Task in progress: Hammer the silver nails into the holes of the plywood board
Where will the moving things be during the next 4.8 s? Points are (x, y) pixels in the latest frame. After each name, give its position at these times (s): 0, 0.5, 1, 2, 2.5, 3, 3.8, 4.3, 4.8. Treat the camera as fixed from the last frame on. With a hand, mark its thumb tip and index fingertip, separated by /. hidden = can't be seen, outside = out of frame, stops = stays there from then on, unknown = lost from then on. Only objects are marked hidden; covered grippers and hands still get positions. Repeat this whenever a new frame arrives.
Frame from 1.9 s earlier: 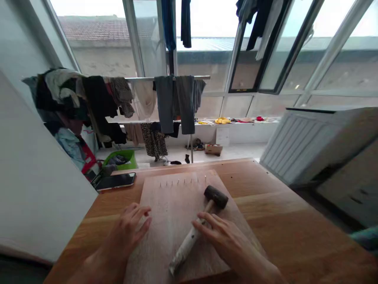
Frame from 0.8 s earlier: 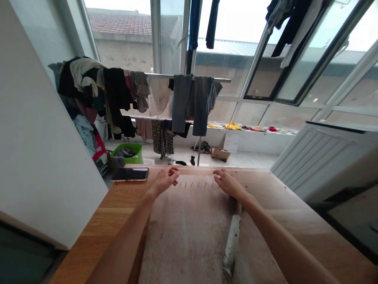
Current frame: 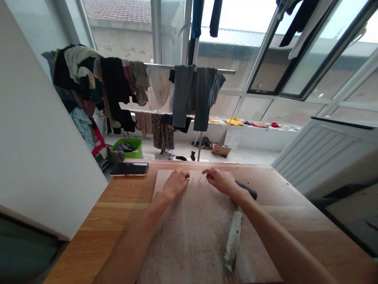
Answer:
black-headed mallet with white handle: (237, 219) (237, 219) (237, 219) (237, 219) (237, 219) (237, 219) (245, 221) (271, 234) (262, 216)
plywood board: (197, 221) (197, 221) (197, 221) (201, 222) (161, 233) (155, 234) (207, 220) stops
left hand: (189, 178)/(191, 179) (194, 177)/(197, 180) (198, 190)/(200, 184) (160, 239)/(163, 229) (93, 267)/(108, 251) (96, 273)/(102, 259) (194, 216)/(193, 195) (250, 224)/(249, 201) (239, 208)/(237, 205)
right hand: (211, 178)/(202, 174) (202, 177)/(197, 179) (205, 189)/(199, 189) unknown

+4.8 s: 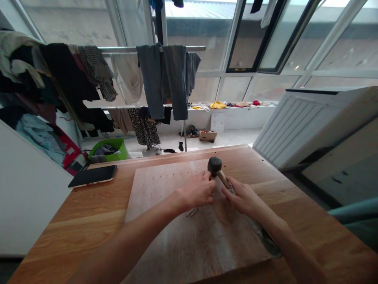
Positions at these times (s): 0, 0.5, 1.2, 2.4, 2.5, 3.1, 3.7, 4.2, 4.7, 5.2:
black-headed mallet with white handle: (236, 199) (229, 192) (230, 193) (233, 194) (231, 194) (232, 195) (231, 197) stops
left hand: (212, 197)/(211, 193) (203, 166)/(204, 161) (204, 169)/(208, 167) (205, 169)/(206, 164) stops
right hand: (224, 188)/(221, 183) (216, 178)/(217, 178) (217, 178)/(220, 183) (221, 176)/(219, 175) (220, 176)/(218, 176) (220, 177)/(218, 176) (219, 178)/(217, 179) stops

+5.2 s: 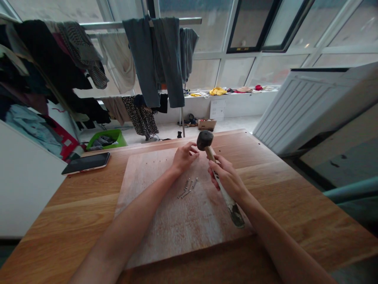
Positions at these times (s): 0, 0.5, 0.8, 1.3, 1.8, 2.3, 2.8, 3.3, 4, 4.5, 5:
black-headed mallet with white handle: (219, 177) (219, 175) (218, 177) (218, 178) (218, 177) (219, 177) (217, 172) (208, 179) stops
left hand: (198, 154)/(198, 147) (197, 159)/(195, 158) (196, 187)/(190, 187) (190, 177)/(188, 178) (183, 157)/(186, 159) (189, 156)/(191, 157) (189, 156)/(191, 153) (190, 156)/(191, 151) stops
right hand: (208, 161)/(207, 162) (212, 159)/(211, 160) (211, 161)/(211, 164) (210, 161)/(209, 163) (210, 161)/(209, 164) (210, 162)/(209, 163) (207, 154)/(206, 152) (200, 163)/(198, 163) (197, 165)/(196, 167) (195, 167)/(197, 171) (199, 165)/(200, 170)

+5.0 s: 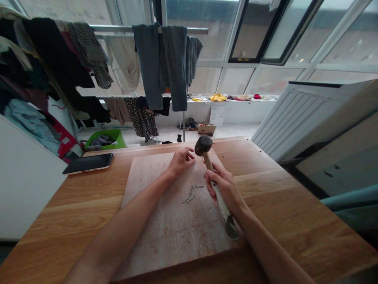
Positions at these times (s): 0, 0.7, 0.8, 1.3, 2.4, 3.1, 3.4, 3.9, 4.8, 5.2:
black-headed mallet with white handle: (215, 186) (220, 183) (219, 182) (213, 185) (204, 190) (211, 186) (211, 186) (211, 184) (198, 184) (194, 188)
silver nail: hidden hidden (199, 168) (187, 160) (185, 160) stops
left hand: (194, 161)/(195, 153) (196, 181)/(201, 183) (193, 173)/(198, 173) (187, 160)/(188, 159) (184, 162)/(187, 154) (189, 193)/(190, 193) (187, 192)/(188, 192) (180, 160)/(180, 159) (177, 162)/(179, 160) (178, 162)/(180, 154)
right hand: (206, 171)/(206, 176) (212, 166)/(212, 170) (212, 166)/(211, 168) (205, 170)/(203, 169) (195, 175)/(196, 179) (204, 171)/(205, 175) (203, 171)/(203, 175) (203, 166)/(202, 168) (192, 169)/(190, 166) (187, 172)/(183, 168)

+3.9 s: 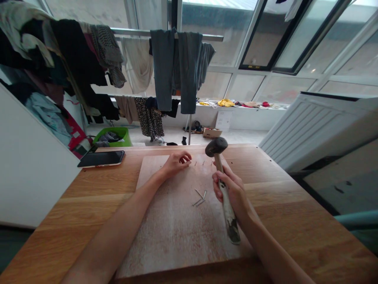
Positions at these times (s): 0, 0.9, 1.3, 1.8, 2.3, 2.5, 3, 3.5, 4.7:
black-headed mallet with white handle: (224, 189) (210, 188) (206, 191) (205, 192) (205, 192) (205, 191) (217, 184) (216, 185) (205, 190)
left hand: (189, 162)/(190, 161) (187, 163)/(189, 162) (187, 164)/(190, 156) (187, 163)/(190, 155) (187, 163)/(190, 156) (187, 164)/(190, 155) (196, 195)/(199, 192) (194, 195)/(195, 191) (179, 164)/(180, 164)
right hand: (216, 170)/(214, 172) (205, 172)/(202, 169) (199, 175)/(195, 170) (197, 176)/(193, 174) (197, 176)/(193, 170) (199, 176)/(194, 170) (214, 168)/(211, 163) (213, 169)/(209, 165) (198, 175)/(193, 169)

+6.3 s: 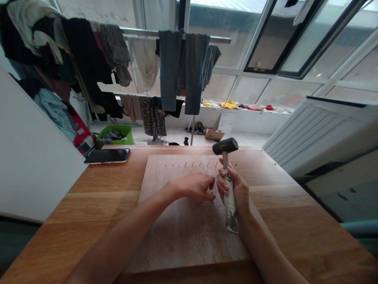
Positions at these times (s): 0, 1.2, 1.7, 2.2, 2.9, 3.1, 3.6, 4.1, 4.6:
black-headed mallet with white handle: (229, 185) (223, 186) (203, 186) (195, 193) (217, 185) (217, 185) (216, 185) (215, 186) (207, 188)
silver nail: (211, 195) (179, 164) stops
silver nail: hidden (200, 203) (200, 203) (200, 203) (201, 202) (198, 199) (169, 165) (169, 165) (172, 165)
left hand: (212, 199)/(211, 195) (179, 163)/(180, 161) (177, 166)/(181, 160) (177, 166)/(182, 157) (200, 210)/(197, 205) (192, 203)/(192, 205) (165, 167)/(170, 170) (169, 166)/(171, 168) (172, 164)/(174, 165)
right hand: (227, 168)/(223, 161) (219, 170)/(214, 162) (197, 170)/(193, 165) (187, 178)/(184, 177) (213, 168)/(208, 160) (213, 168)/(208, 160) (212, 169)/(207, 161) (210, 170)/(204, 163) (201, 173)/(195, 166)

